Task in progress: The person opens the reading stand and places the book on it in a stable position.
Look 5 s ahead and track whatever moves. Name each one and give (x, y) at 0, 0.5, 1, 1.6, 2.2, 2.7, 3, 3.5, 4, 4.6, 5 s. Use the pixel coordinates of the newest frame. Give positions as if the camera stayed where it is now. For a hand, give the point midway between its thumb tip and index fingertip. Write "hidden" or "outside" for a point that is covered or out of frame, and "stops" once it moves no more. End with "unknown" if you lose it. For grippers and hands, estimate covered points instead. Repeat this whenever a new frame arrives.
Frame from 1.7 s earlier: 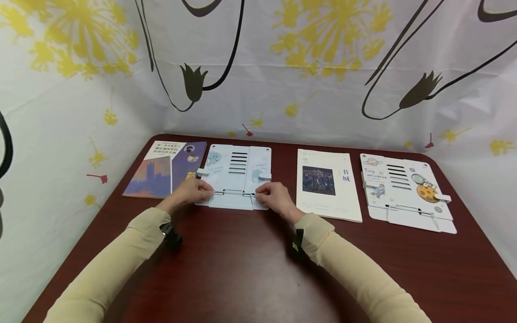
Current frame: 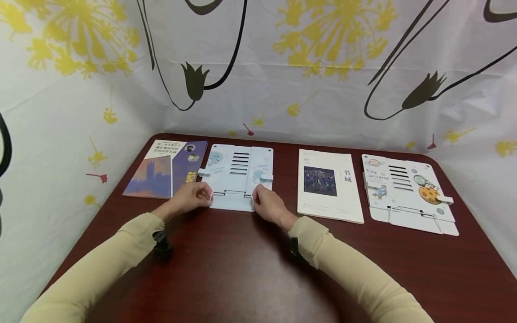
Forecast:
left hand: (215, 201) (214, 203) (212, 181) (208, 156) (211, 163) (211, 162) (211, 158) (212, 152) (214, 135) (256, 122) (266, 136)
right hand: (260, 202) (259, 204) (276, 182) (281, 169) (277, 171) (277, 169) (277, 167) (282, 166) (283, 168) stops

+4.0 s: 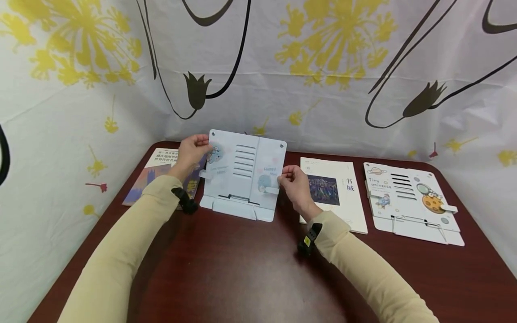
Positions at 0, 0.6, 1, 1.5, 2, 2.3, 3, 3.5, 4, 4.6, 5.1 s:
light blue reading stand: (243, 176) (243, 177) (244, 177) (245, 180) (245, 187) (246, 198) (241, 204) (238, 207) (236, 206) (237, 199) (241, 198)
left hand: (215, 142) (258, 130) (268, 143) (269, 149) (269, 159) (265, 174) (249, 185) (239, 191) (235, 189) (237, 173) (242, 172)
right hand: (285, 175) (285, 176) (286, 179) (286, 185) (290, 182) (281, 194) (259, 209) (256, 214) (257, 211) (263, 197) (263, 195)

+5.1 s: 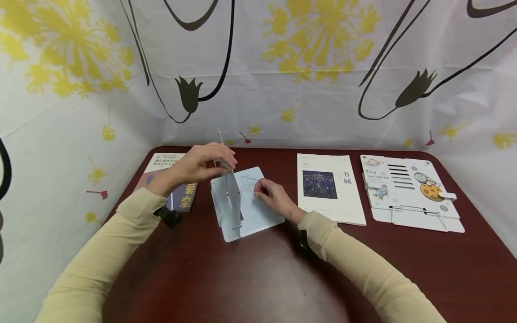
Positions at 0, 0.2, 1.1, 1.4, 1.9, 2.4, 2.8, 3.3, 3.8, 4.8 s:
left hand: (235, 170) (238, 170) (240, 171) (243, 171) (255, 170) (260, 172) (255, 172) (248, 178) (240, 181) (250, 186)
right hand: (259, 193) (259, 193) (256, 192) (255, 190) (256, 191) (255, 194) (252, 196) (251, 200) (246, 204) (243, 207)

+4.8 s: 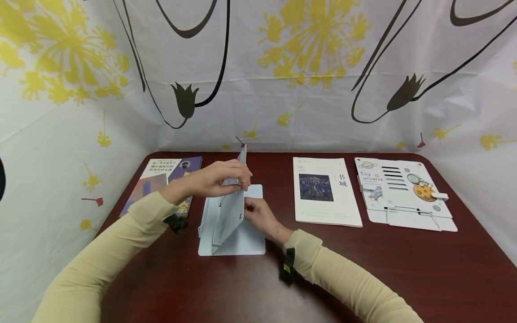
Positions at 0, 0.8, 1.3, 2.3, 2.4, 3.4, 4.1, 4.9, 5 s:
light blue reading stand: (230, 208) (230, 209) (231, 208) (240, 187) (239, 184) (234, 173) (227, 172) stops
purple art book: (160, 182) (160, 182) (160, 182) (160, 182) (160, 182) (160, 182) (160, 182) (160, 182) (150, 185)
left hand: (248, 189) (251, 186) (251, 171) (218, 156) (216, 157) (208, 159) (185, 163) (134, 180) (135, 181)
right hand: (241, 210) (246, 225) (241, 230) (281, 191) (282, 186) (282, 159) (273, 156) (195, 192) (195, 192)

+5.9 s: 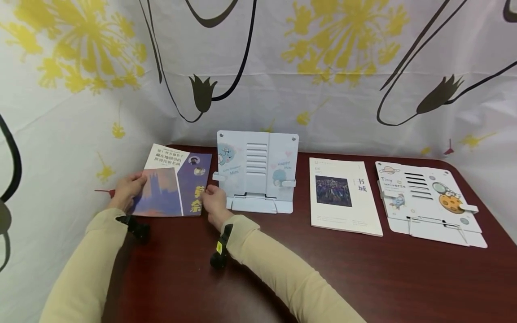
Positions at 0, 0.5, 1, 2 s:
purple art book: (173, 181) (167, 179) (164, 177) (256, 129)
right hand: (209, 189) (204, 185) (201, 178) (296, 137)

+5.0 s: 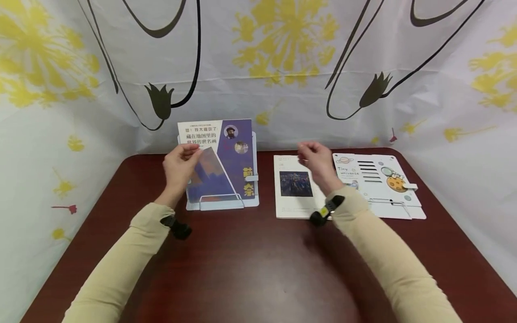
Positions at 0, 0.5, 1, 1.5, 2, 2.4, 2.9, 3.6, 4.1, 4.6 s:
left hand: (207, 149) (300, 178) (347, 196) (367, 203) (370, 206) (370, 205) (371, 206) (372, 209) (373, 210) (369, 205)
right hand: (304, 146) (385, 177) (417, 201) (412, 207) (410, 208) (410, 208) (413, 210) (417, 212) (418, 213) (422, 208)

